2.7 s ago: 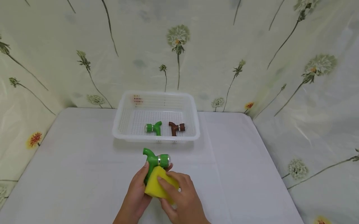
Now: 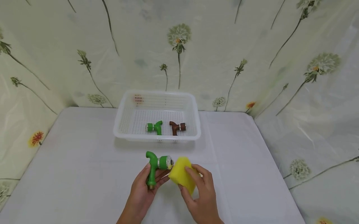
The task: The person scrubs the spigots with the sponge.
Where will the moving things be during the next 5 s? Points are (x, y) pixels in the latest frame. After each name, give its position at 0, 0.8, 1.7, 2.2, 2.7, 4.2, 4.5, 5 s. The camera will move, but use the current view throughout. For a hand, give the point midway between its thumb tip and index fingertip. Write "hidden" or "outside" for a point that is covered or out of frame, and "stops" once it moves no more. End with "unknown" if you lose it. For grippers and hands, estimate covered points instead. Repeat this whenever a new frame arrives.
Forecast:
green spigot: (155, 165) (161, 168) (160, 166) (160, 169) (159, 166) (166, 172) (163, 176) (169, 179)
yellow sponge: (183, 174) (176, 174) (170, 176) (178, 175) (171, 179) (185, 173) (179, 176) (192, 170)
left hand: (165, 159) (166, 159) (168, 161) (166, 161) (167, 163) (166, 164) (172, 168) (174, 171)
right hand: (190, 174) (183, 173) (177, 177) (182, 175) (175, 180) (190, 175) (186, 179) (197, 173)

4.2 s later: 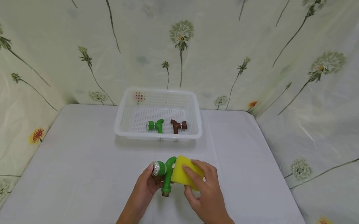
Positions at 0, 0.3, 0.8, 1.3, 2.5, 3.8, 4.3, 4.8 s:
green spigot: (167, 171) (164, 175) (170, 178) (168, 180) (172, 179) (176, 187) (178, 189) (176, 186)
yellow sponge: (187, 172) (181, 175) (194, 170) (187, 177) (193, 173) (194, 169) (191, 173) (196, 166)
left hand: (168, 163) (173, 167) (176, 170) (176, 173) (177, 171) (183, 178) stops
right hand: (192, 174) (188, 178) (199, 172) (194, 180) (199, 175) (197, 168) (196, 173) (199, 165)

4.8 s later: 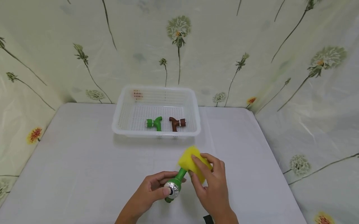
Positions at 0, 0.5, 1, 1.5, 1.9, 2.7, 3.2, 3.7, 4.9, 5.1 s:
green spigot: (175, 184) (170, 175) (162, 165) (163, 166) (160, 164) (159, 162) (156, 159) (158, 161) (157, 156) (145, 137)
yellow sponge: (194, 164) (196, 165) (175, 181) (178, 180) (187, 176) (180, 186) (185, 178) (174, 177) (178, 177) (182, 182)
left hand: (182, 176) (174, 167) (168, 163) (167, 162) (165, 159) (164, 158) (160, 156) (162, 157) (156, 151) (144, 133)
right hand: (197, 163) (202, 163) (184, 179) (182, 179) (189, 175) (184, 185) (191, 176) (180, 177) (184, 175) (188, 179)

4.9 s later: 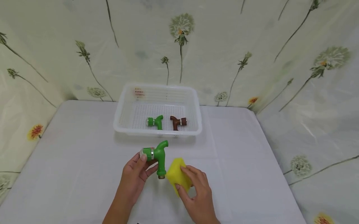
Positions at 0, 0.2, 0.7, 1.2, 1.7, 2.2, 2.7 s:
green spigot: (158, 155) (146, 136) (137, 108) (140, 115) (142, 120) stops
yellow sponge: (179, 176) (183, 181) (185, 185) (187, 187) (187, 188) (189, 187) (199, 180)
left hand: (157, 150) (145, 132) (138, 105) (143, 108) (142, 113) (142, 119) (142, 111)
right hand: (185, 174) (189, 178) (192, 182) (193, 184) (193, 183) (197, 183) (205, 176)

